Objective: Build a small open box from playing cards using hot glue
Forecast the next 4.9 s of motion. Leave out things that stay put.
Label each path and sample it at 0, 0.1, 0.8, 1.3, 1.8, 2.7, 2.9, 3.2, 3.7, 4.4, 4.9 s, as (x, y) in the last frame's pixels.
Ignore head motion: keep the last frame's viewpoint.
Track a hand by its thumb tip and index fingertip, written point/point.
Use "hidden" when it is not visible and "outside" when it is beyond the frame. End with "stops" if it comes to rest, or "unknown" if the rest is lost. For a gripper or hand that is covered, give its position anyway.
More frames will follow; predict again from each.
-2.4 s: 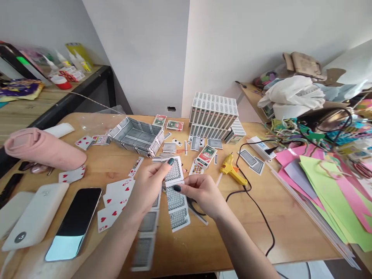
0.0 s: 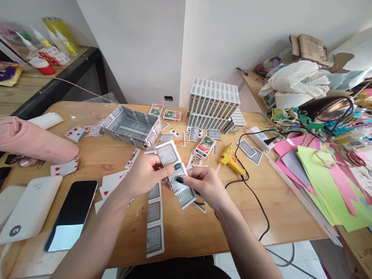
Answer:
long strip of glued playing cards: (167, 153) (168, 152) (156, 150) (155, 150) (155, 151) (158, 142) (155, 135) (148, 137) (157, 180) (139, 177) (150, 165)
left hand: (177, 171)/(168, 181) (178, 169)/(169, 179) (179, 156)/(179, 164) (178, 156)/(178, 163) (177, 155)/(177, 164) (166, 170)/(173, 167) (174, 167)/(189, 156) (173, 162)/(185, 153) (184, 161)/(190, 150) (181, 152)/(189, 142) (169, 100)/(181, 111)
right hand: (178, 178)/(178, 184) (182, 174)/(180, 185) (180, 181)/(184, 198) (178, 182)/(187, 201) (177, 184)/(188, 201) (189, 159)/(185, 165) (190, 158)/(183, 162) (193, 150)/(183, 152) (193, 144)/(192, 148) (204, 132)/(192, 140) (184, 103)/(179, 96)

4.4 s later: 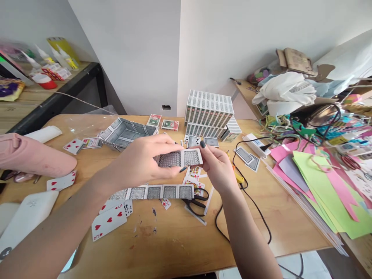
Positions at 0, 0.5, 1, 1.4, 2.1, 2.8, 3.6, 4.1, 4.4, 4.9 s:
long strip of glued playing cards: (137, 192) (149, 180) (147, 182) (140, 183) (127, 193) (130, 197) (151, 197) (166, 185) (165, 182) (160, 170)
left hand: (178, 165)/(186, 154) (166, 117)/(178, 126) (179, 123)/(184, 127) (180, 127)/(185, 129) (183, 138)/(188, 142) (190, 147)/(188, 148) (171, 160)/(179, 152) (84, 235)/(100, 214) (85, 192)/(91, 195) (142, 157)/(146, 138)
right hand: (200, 145)/(189, 152) (179, 120)/(175, 113) (188, 118)/(182, 108) (193, 125)/(178, 124) (187, 131)/(177, 129) (188, 135)/(182, 134) (219, 126)/(207, 129) (243, 133)/(234, 134) (246, 136)/(241, 131) (204, 157)/(205, 136)

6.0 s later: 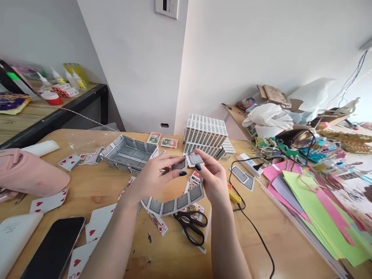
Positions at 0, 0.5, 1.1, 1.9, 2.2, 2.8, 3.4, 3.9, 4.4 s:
long strip of glued playing cards: (169, 207) (175, 196) (173, 197) (169, 196) (168, 198) (165, 199) (166, 201) (167, 202) (169, 201)
left hand: (182, 172)/(187, 160) (177, 174)/(178, 157) (173, 176)/(178, 159) (173, 175)/(179, 163) (171, 172)/(178, 162) (172, 171)/(179, 163) (174, 173)/(180, 164) (174, 175)/(182, 167) (178, 176)/(186, 170)
right hand: (197, 166)/(197, 151) (195, 183)/(198, 157) (188, 193)/(201, 156) (185, 193)/(202, 156) (185, 192)/(201, 156) (183, 193)/(199, 155) (184, 193)/(199, 153) (183, 195)/(196, 154) (187, 197)/(200, 154)

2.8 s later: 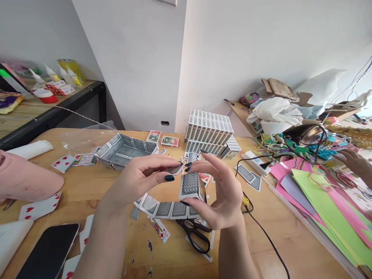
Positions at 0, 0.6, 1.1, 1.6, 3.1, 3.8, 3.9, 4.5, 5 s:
long strip of glued playing cards: (165, 209) (167, 211) (167, 211) (170, 211) (173, 214) (178, 214) stops
left hand: (173, 174)/(181, 164) (176, 175)/(182, 165) (176, 178)/(185, 168) (180, 180)/(190, 172) (185, 172)/(191, 161) (182, 180)/(190, 171) (181, 180)/(189, 172) (181, 178)/(188, 172) (179, 177)/(186, 171)
right hand: (187, 200)/(206, 155) (188, 200)/(206, 152) (187, 203)/(202, 154) (192, 207)/(208, 154) (202, 169)/(200, 158) (207, 168)/(205, 156) (207, 167)/(206, 155) (205, 169)/(203, 156) (200, 173)/(200, 159)

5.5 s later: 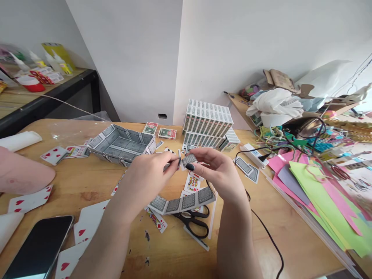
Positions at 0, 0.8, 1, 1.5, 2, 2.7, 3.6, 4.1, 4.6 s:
long strip of glued playing cards: (173, 205) (173, 208) (172, 212) (167, 214) (166, 215) (166, 201) (168, 199) (169, 199) (170, 203)
left hand: (176, 163)/(177, 167) (181, 154)/(171, 172) (179, 152)/(178, 164) (177, 163)/(181, 167) (171, 162)/(168, 171) (177, 154)/(180, 148) (181, 165)/(185, 152) (185, 166)/(186, 156) (186, 160)/(190, 160)
right hand: (189, 166)/(190, 154) (189, 154)/(191, 153) (186, 151)/(190, 154) (196, 148)/(194, 151) (186, 152)/(186, 159) (194, 154)/(194, 144) (196, 163)/(192, 147) (194, 165)/(189, 149) (192, 158)/(190, 155)

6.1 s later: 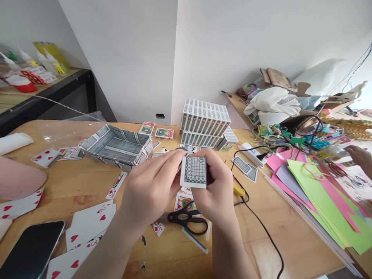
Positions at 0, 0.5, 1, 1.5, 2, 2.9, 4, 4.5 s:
long strip of glued playing cards: (194, 172) (194, 175) (194, 179) (193, 177) (191, 181) (191, 178) (178, 199) (179, 196)
left hand: (180, 168)/(194, 154) (175, 168)/(190, 153) (177, 170)/(190, 157) (177, 169)/(189, 154) (175, 169)/(188, 157) (179, 166)/(189, 157) (178, 161)/(182, 159) (177, 162)/(185, 161)
right hand: (191, 178)/(189, 171) (194, 182)/(188, 168) (195, 184)/(190, 171) (193, 181)/(189, 169) (194, 183)/(183, 165) (196, 185)/(184, 168) (194, 168)/(196, 147) (182, 170)/(187, 145)

